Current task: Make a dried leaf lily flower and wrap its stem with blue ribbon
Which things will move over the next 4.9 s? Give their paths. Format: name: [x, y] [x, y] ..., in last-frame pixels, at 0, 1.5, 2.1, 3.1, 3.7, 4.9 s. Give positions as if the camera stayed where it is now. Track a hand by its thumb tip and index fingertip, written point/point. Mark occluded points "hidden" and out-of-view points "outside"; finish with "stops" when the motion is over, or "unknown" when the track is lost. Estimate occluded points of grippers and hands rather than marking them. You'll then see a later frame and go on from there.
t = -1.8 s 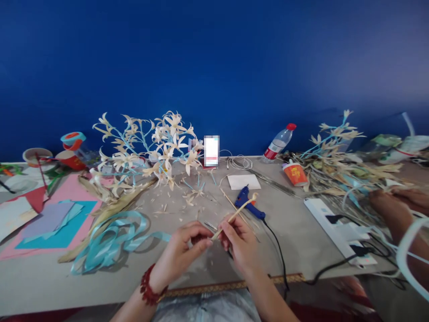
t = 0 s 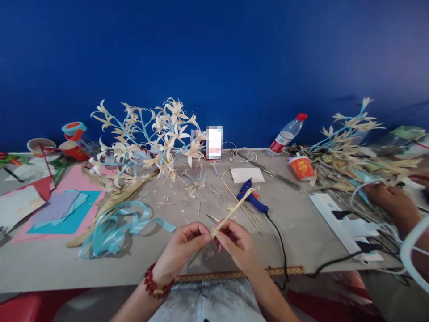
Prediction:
thin dried leaf strip: [228, 216] [218, 216] [220, 213] [221, 208] [224, 228] [248, 208]
left hand: [212, 235]/[209, 240] [211, 231]/[208, 235] [207, 233]/[211, 236] [209, 235]/[212, 240] [210, 248]/[208, 252] [117, 202]/[115, 197]
right hand: [217, 233]/[214, 236] [212, 232]/[214, 234] [215, 233]/[214, 237] [217, 234]/[217, 236] [228, 228]/[226, 233] [243, 226]/[244, 237]

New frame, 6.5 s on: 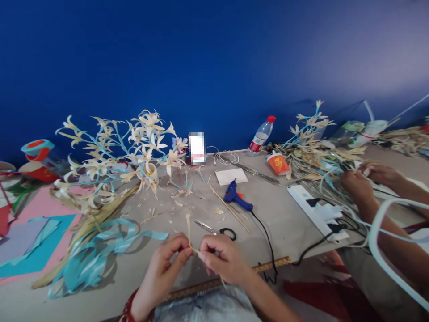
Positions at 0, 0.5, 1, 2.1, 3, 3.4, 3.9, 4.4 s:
thin dried leaf strip: [196, 251] [248, 231] [217, 227] [195, 243] [193, 250] [195, 255] stops
right hand: [202, 252]/[210, 265] [240, 227]/[247, 240] [217, 225]/[215, 234] [197, 242]/[200, 253] [195, 255]/[201, 263] [198, 258]/[202, 263] [200, 258]/[203, 263] [201, 256]/[206, 262]

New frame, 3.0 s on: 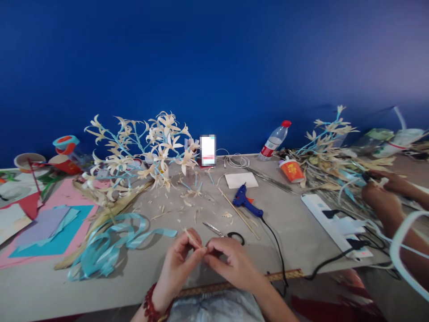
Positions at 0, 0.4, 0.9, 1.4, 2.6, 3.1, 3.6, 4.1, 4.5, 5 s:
thin dried leaf strip: [202, 250] [204, 255] [200, 255] [203, 254] [207, 256] [206, 262] [209, 256] [207, 251] [208, 254] [208, 259]
left hand: [204, 247]/[199, 253] [202, 249]/[196, 260] [201, 252]/[198, 267] [201, 246]/[195, 269] [185, 242]/[184, 257] [201, 252]/[200, 265] [200, 249]/[205, 258] [201, 248]/[206, 255] [201, 246]/[204, 256] [199, 249]/[203, 257]
right hand: [204, 255]/[210, 264] [207, 258]/[210, 264] [208, 259]/[211, 264] [210, 257]/[215, 264] [213, 258]/[218, 265] [210, 263]/[215, 268] [218, 257]/[214, 261] [214, 252]/[213, 260] [214, 253]/[215, 259] [215, 261]/[216, 266]

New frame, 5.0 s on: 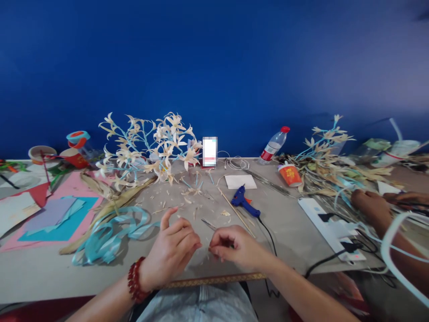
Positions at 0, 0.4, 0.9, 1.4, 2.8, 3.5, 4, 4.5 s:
thin dried leaf strip: [205, 248] [202, 247] [200, 253] [202, 235] [205, 247] [207, 246] [206, 250] [203, 243]
left hand: [198, 238]/[201, 245] [195, 240]/[197, 248] [191, 243]/[195, 250] [182, 236]/[186, 242] [196, 243]/[197, 260] [198, 245]/[198, 261] [194, 251]/[201, 260] [189, 235]/[177, 267]
right hand: [212, 251]/[213, 256] [208, 263]/[206, 260] [208, 258]/[203, 268] [211, 245]/[213, 239] [211, 247]/[211, 257] [213, 236]/[219, 254] [214, 239]/[218, 254] [220, 239]/[220, 249]

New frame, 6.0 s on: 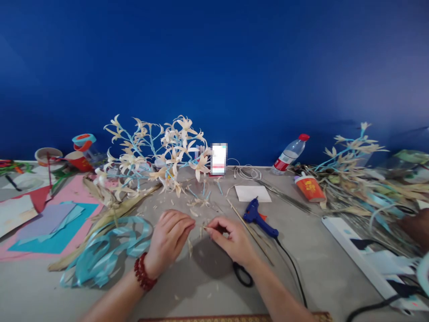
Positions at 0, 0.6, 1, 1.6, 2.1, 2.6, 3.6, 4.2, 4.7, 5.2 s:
thin dried leaf strip: [200, 228] [200, 230] [203, 228] [200, 233] [207, 229] [203, 232] [199, 232] [200, 237] [200, 236] [200, 240]
left hand: [190, 227]/[196, 225] [188, 229]/[196, 226] [196, 229]/[198, 230] [198, 228]/[196, 228] [197, 226]/[196, 226] [198, 229]/[198, 231] [194, 226]/[199, 227] [197, 231]/[198, 231] [198, 232]/[198, 237] [201, 231]/[200, 237]
right hand: [208, 228]/[209, 235] [206, 228]/[207, 235] [208, 229]/[204, 232] [204, 236]/[201, 239] [209, 230]/[213, 230] [211, 227]/[206, 227] [206, 233]/[205, 240] [204, 237]/[204, 244] [205, 236]/[202, 237] [205, 233]/[199, 232]

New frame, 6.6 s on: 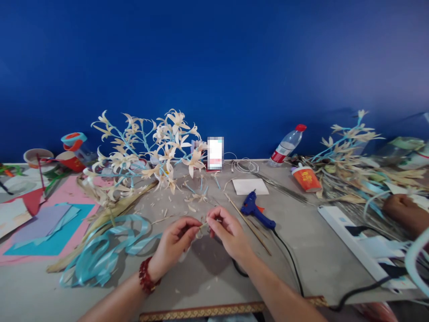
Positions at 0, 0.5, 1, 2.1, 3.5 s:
thin dried leaf strip: [204, 226] [209, 225] [209, 224] [208, 220] [211, 248]
left hand: [198, 228]/[201, 227] [200, 233]/[205, 229] [202, 232]/[206, 229] [199, 225]/[202, 234] [203, 255]/[212, 254]
right hand: [208, 219]/[209, 223] [224, 204]/[224, 211] [229, 202]/[230, 207] [225, 216]/[224, 202] [218, 249]/[212, 243]

